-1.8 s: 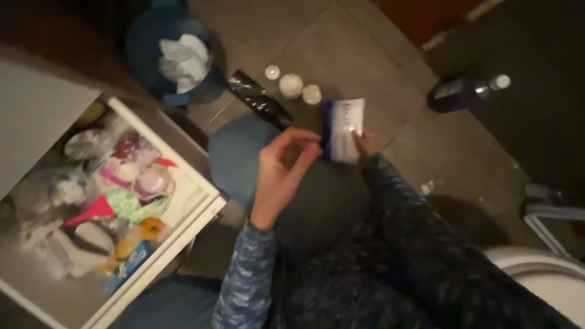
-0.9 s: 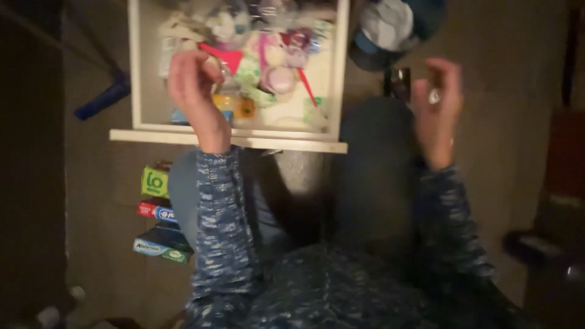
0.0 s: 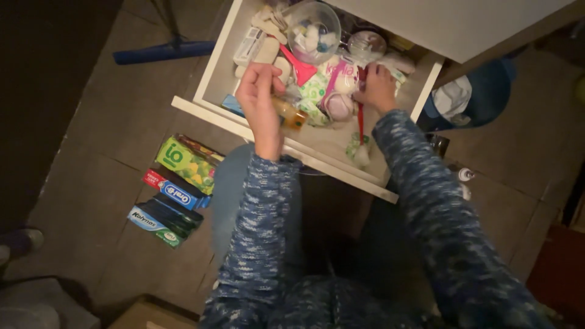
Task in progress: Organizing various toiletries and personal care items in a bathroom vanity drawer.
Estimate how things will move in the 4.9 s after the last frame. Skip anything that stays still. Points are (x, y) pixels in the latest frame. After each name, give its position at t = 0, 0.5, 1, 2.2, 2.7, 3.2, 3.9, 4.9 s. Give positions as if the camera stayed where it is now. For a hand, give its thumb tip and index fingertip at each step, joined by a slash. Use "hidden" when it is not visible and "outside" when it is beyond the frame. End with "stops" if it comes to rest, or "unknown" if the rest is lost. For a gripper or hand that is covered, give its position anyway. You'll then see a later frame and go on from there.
Kenia soap multipack: (347, 78) (345, 80) (378, 105) (334, 141) (348, 125) (353, 106) (124, 209) (174, 168)
left hand: (267, 66)/(278, 74) (276, 67)/(285, 73) (329, 88)/(322, 81) (328, 118)/(325, 106) (338, 99)/(345, 98) (345, 94)/(335, 76) (103, 208)/(103, 201) (164, 161)/(150, 174)
right hand: (356, 92)/(369, 67) (351, 89)/(364, 79) (399, 117)/(401, 103) (367, 149)/(344, 135) (357, 126)/(351, 115) (360, 121)/(364, 98) (328, 120)/(306, 112) (279, 128)/(287, 73)

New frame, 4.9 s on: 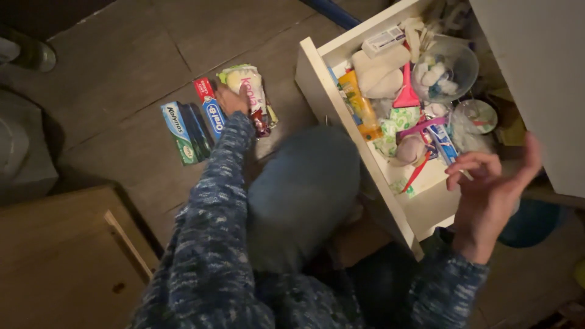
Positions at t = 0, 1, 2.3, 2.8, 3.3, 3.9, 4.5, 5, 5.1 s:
green and blue Kolynos toothpaste box: (335, 80) (345, 106) (483, 157) (537, 193) (537, 198) (510, 198) (490, 186) (359, 79) (263, 65)
left hand: (244, 83)/(221, 81) (380, 75)/(374, 44) (443, 98)/(439, 78) (467, 152)/(476, 133) (468, 169)/(490, 131) (464, 180)/(485, 151) (448, 171)/(461, 143) (340, 79)/(349, 60) (257, 69)/(267, 55)
right hand: (504, 183)/(523, 148) (340, 136)/(336, 124) (468, 171)/(469, 162) (525, 215)/(524, 197) (487, 212)/(526, 203) (467, 212)/(513, 206) (465, 201)/(497, 179) (361, 136)/(403, 93) (308, 148)/(336, 93)

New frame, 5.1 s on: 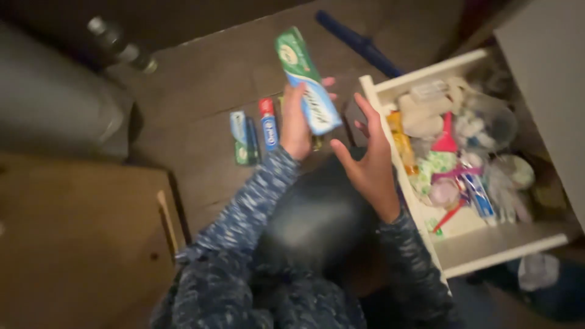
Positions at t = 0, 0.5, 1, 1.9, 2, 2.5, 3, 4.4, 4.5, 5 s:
green and blue Kolynos toothpaste box: (307, 80) (222, 123) (222, 134) (230, 127) (232, 129) (238, 144) stops
blue and white Odol toothpaste tube: (478, 196) (478, 196) (478, 196) (478, 196) (478, 196) (478, 196) (478, 196) (509, 214) (509, 214) (515, 208)
left hand: (302, 86)/(312, 78) (219, 120)/(220, 123) (221, 132)/(219, 137) (252, 140)/(226, 138) (252, 142)/(222, 138) (407, 125)/(406, 102) (506, 183)/(503, 183) (498, 182)/(483, 176) (494, 181)/(483, 183) (493, 185)/(497, 167)
right hand: (334, 144)/(359, 100) (278, 153)/(283, 122) (268, 153)/(271, 122) (249, 140)/(263, 99) (256, 138)/(271, 95) (532, 160)/(537, 151) (524, 248)/(518, 244) (516, 236)/(530, 230) (516, 237)/(534, 231) (520, 242)/(553, 239)

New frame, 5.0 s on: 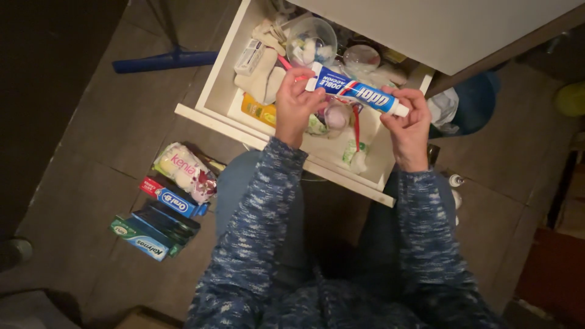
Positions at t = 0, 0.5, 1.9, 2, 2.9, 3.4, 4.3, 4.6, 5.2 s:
blue and white Odol toothpaste tube: (356, 91) (336, 116) (354, 108) (367, 107) (344, 138) outside hidden hidden hidden
left hand: (323, 91)/(313, 73) (333, 95)/(329, 72) (356, 112)/(354, 84) (369, 116)/(362, 82) (354, 108)/(353, 90) outside unknown
right hand: (381, 116)/(398, 93) (333, 140)/(323, 122) (358, 132)/(347, 113) (365, 139)/(355, 121) (364, 158)/(340, 139) (506, 2)/outside unknown

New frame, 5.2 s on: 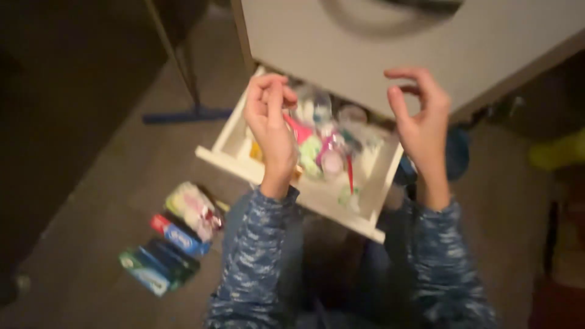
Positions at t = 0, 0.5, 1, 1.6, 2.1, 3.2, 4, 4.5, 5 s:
magenta disposable razor: (326, 149) (326, 149) (326, 149) (326, 141) (339, 130) (353, 150) stops
left hand: (277, 83)/(283, 81) (295, 144)/(300, 147) (293, 145)/(297, 147) (296, 146)/(301, 149) (348, 167)/(344, 153) (345, 170)/(355, 161) (344, 172)/(355, 162) (345, 164)/(342, 158) (345, 167)/(339, 155)
right hand: (389, 91)/(390, 78) (361, 173)/(363, 169) (344, 168)/(344, 164) (327, 153)/(333, 156) (347, 173)/(346, 162) (343, 179)/(352, 168) (342, 180)/(351, 169) (348, 179)/(340, 171) (348, 181)/(335, 178)

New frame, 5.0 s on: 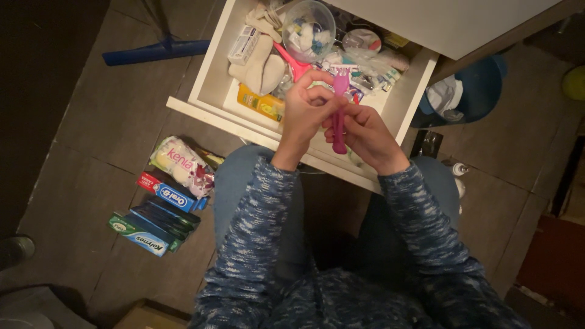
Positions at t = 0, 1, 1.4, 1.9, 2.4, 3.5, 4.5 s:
magenta disposable razor: (339, 111) (343, 116) (344, 117) (327, 93) (326, 90) (451, 134) (416, 214)
left hand: (343, 98)/(333, 83) (341, 94)/(343, 86) (339, 92)/(345, 86) (329, 87)/(336, 70) (306, 77)/(313, 58) (447, 135)/(458, 120) (556, 285)/(558, 284)
right hand: (347, 117)/(331, 113) (344, 121)/(338, 99) (344, 121)/(338, 98) (339, 123)/(346, 106) (342, 121)/(341, 98) (419, 166)/(411, 155) (411, 214)/(414, 211)

